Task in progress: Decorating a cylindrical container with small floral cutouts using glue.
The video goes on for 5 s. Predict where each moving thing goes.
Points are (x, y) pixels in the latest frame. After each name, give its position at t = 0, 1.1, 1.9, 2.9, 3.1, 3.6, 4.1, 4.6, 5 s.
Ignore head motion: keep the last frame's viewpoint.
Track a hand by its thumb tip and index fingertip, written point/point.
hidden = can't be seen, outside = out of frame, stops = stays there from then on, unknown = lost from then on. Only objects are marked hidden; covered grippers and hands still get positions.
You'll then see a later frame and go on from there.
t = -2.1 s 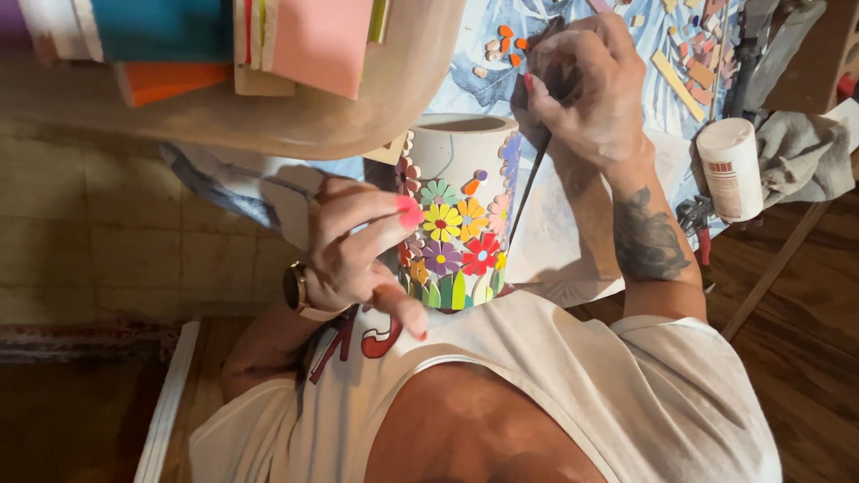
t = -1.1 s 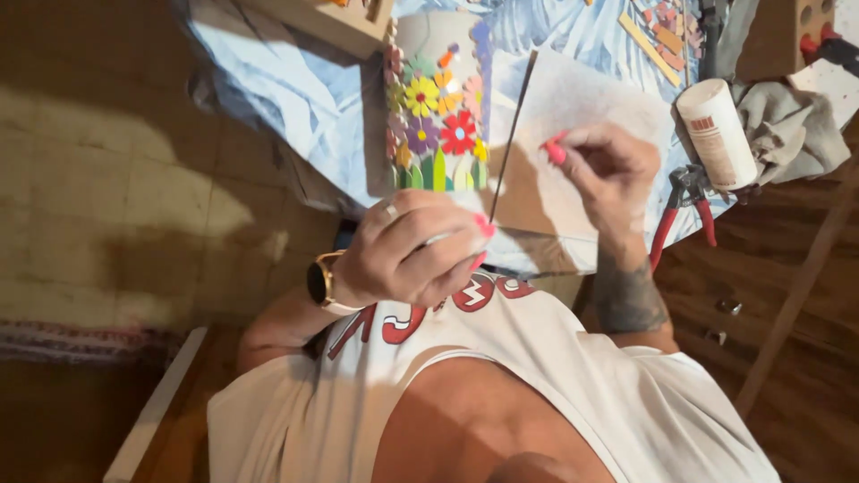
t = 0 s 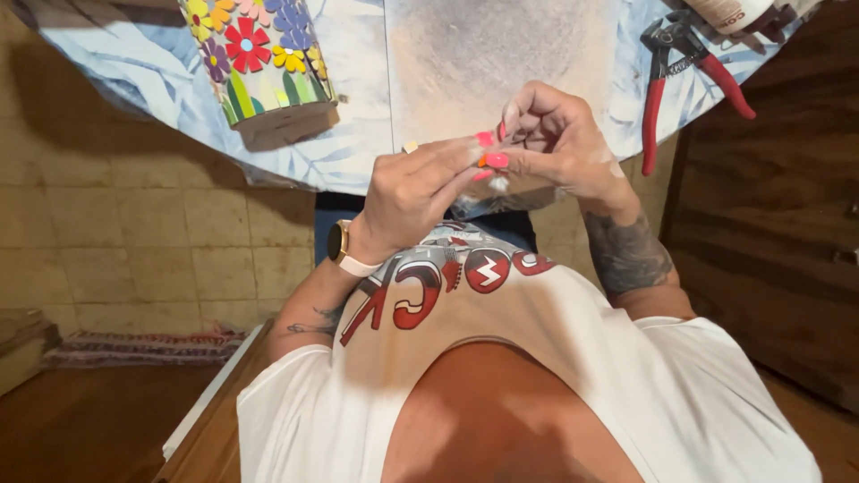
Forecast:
small orange petal cutout: (482, 161) hidden hidden (485, 142) (488, 142) hidden hidden hidden hidden
left hand: (484, 171)/(483, 150) (489, 208)/(484, 133) (482, 207)/(481, 134) (482, 152)/(484, 133) (484, 157)/(486, 143) (480, 197)/(453, 152) (479, 216)/(451, 153) stops
right hand: (492, 157)/(508, 137) (524, 126)/(543, 132) (418, 40)/(433, 37) (492, 133)/(496, 171) (502, 135)/(506, 173) (481, 116)/(493, 120) (547, 113)/(555, 122) (568, 112)/(577, 127) (509, 108)/(509, 113)

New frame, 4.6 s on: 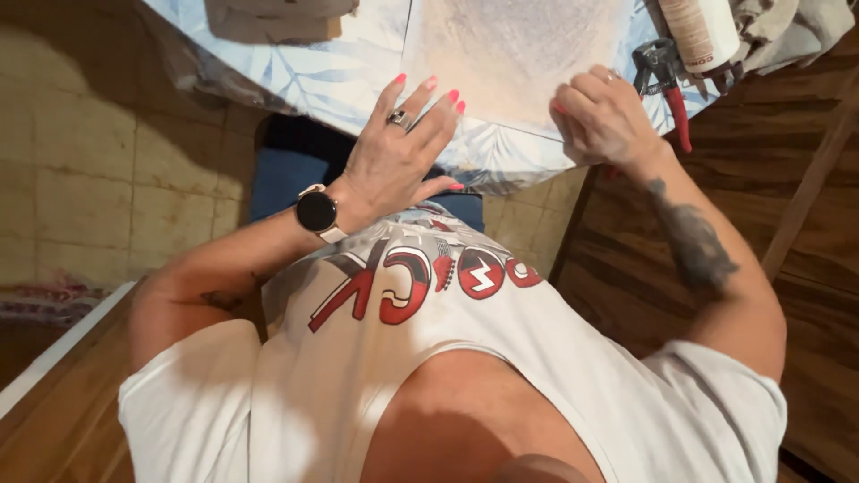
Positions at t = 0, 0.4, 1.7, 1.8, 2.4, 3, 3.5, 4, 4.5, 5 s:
small orange petal cutout: hidden hidden (489, 118) (491, 119) hidden hidden (516, 116) (514, 105) hidden hidden
left hand: (461, 188)/(453, 113) (459, 187)/(457, 112) (488, 128)/(489, 112) (488, 130)/(489, 114) (480, 178)/(476, 110) (480, 175)/(472, 110) (496, 122)/(521, 100) (502, 118)/(512, 95) (481, 157)/(478, 103) (471, 176)/(469, 109)
right hand: (566, 101)/(572, 119) (518, 81)/(517, 87) (498, 110)/(484, 150) (504, 109)/(486, 148) (515, 101)/(529, 118) (577, 114)/(570, 125) (533, 106)/(524, 132) (528, 100)/(507, 123) (522, 104)/(533, 124) (489, 86)/(508, 95)

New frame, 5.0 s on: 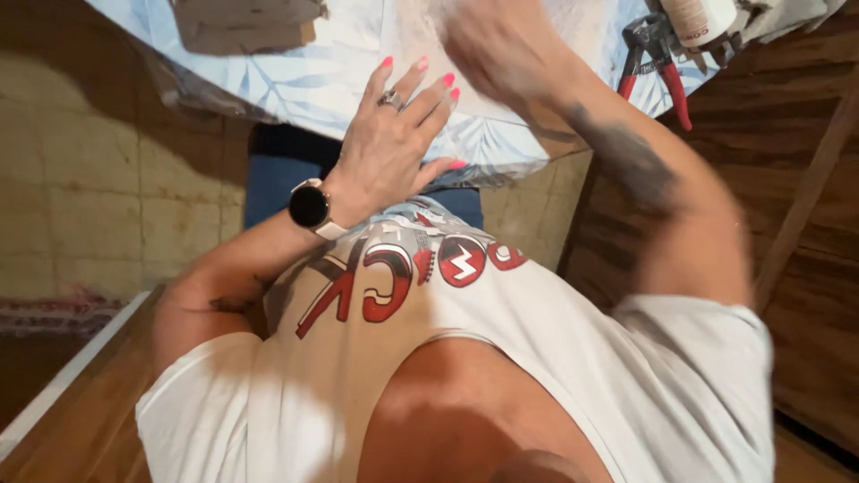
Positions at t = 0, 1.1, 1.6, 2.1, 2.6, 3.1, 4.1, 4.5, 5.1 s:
left hand: (460, 167)/(452, 99) (475, 115)/(481, 94) (462, 172)/(443, 104) (454, 180)/(440, 104) (462, 119)/(470, 88) (464, 117)/(465, 105) (454, 186)/(439, 111) (449, 186)/(440, 108) (460, 112)/(473, 85)
right hand: (472, 73)/(493, 80) (497, 96)/(496, 131) (512, 97)/(521, 107) (467, 91)/(477, 88) (484, 98)/(490, 120) (483, 99)/(486, 122) (505, 109)/(512, 116) unknown

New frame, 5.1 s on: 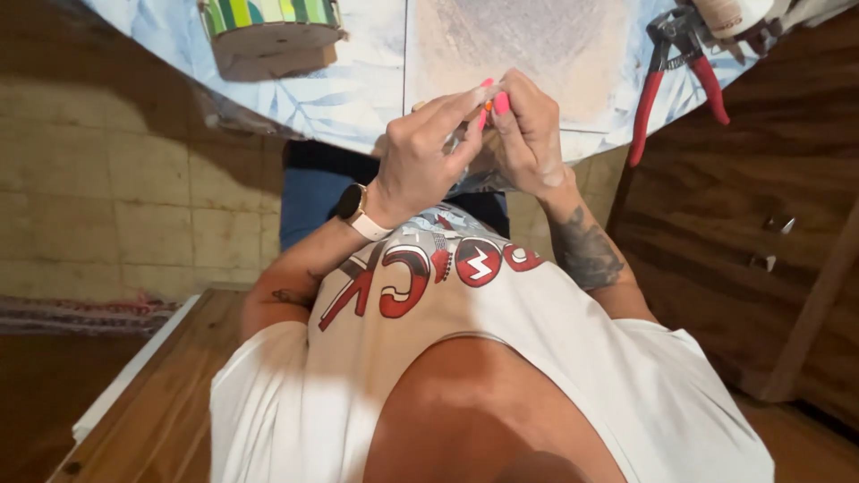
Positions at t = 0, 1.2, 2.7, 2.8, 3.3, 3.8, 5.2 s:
small orange petal cutout: (489, 105) hidden (500, 86) (500, 85) hidden hidden hidden
left hand: (477, 112)/(489, 85) (463, 172)/(455, 109) (484, 101)/(502, 72) (486, 99)/(503, 72) (457, 160)/(462, 107) (457, 171)/(460, 111) (496, 114)/(512, 71)
right hand: (498, 99)/(490, 116) (466, 79)/(488, 80) (512, 76)/(504, 102) (510, 75)/(508, 107) (514, 92)/(525, 102) (537, 105)/(544, 97) (524, 74)/(515, 99)

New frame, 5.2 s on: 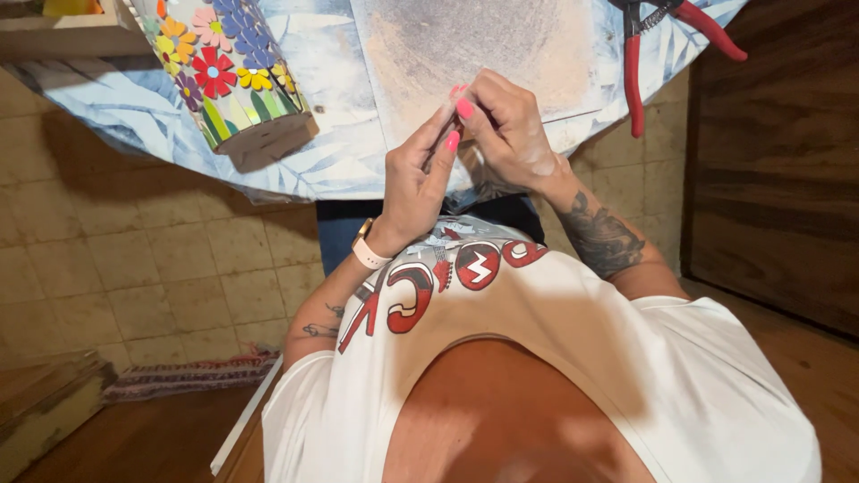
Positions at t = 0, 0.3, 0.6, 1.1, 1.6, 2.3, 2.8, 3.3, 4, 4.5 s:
small orange petal cutout: hidden hidden hidden hidden hidden (489, 138) (474, 138) (456, 138) (469, 126) (471, 131)
white glue bottle with dark nozzle: (792, 3) (792, 3) (792, 3) (792, 3) (792, 3) (792, 3) outside outside outside outside
left hand: (453, 138)/(456, 97) (440, 171)/(442, 142) (451, 188)/(438, 143) (451, 155)/(445, 106) (445, 148)/(451, 120) (489, 149)/(488, 141) (458, 157)/(451, 151) (448, 145)/(431, 142) (463, 133)/(443, 125) (468, 139)/(449, 128)
right hand: (461, 99)/(467, 120) (419, 77)/(437, 79) (435, 106)/(446, 106) (461, 114)/(472, 131) (464, 119)/(464, 126) (508, 147)/(490, 133) outside outside (668, 43)/outside (664, 40)/outside

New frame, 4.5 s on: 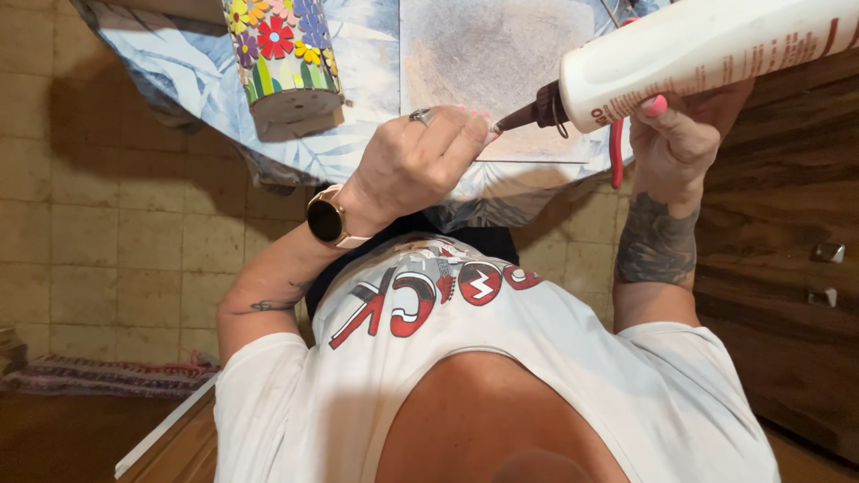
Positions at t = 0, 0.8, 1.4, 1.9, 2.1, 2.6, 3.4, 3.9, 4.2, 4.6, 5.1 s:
small orange petal cutout: (493, 130) (448, 116) (407, 74) (403, 79) (377, 76) (315, 15) outside outside outside outside outside
white glue bottle with dark nozzle: (698, 54) outside outside stops
left hand: (491, 131)/(476, 120) (440, 123)/(461, 122) (397, 88)/(417, 88) (370, 81)/(415, 84) (342, 89)/(392, 78) (202, 118)/(257, 64) (178, 92)/(231, 39) (167, 64)/(222, 18) (182, 73)/(235, 29) (160, 49)/(228, 22) (152, 25)/(212, 6)
right hand: (649, 101)/(748, 48) (664, 32)/outside (425, 99)/(417, 74) (405, 79)/(399, 75) (382, 76)/(379, 71) (305, 12)/outside outside outside (283, 2)/outside (282, 12)/outside outside

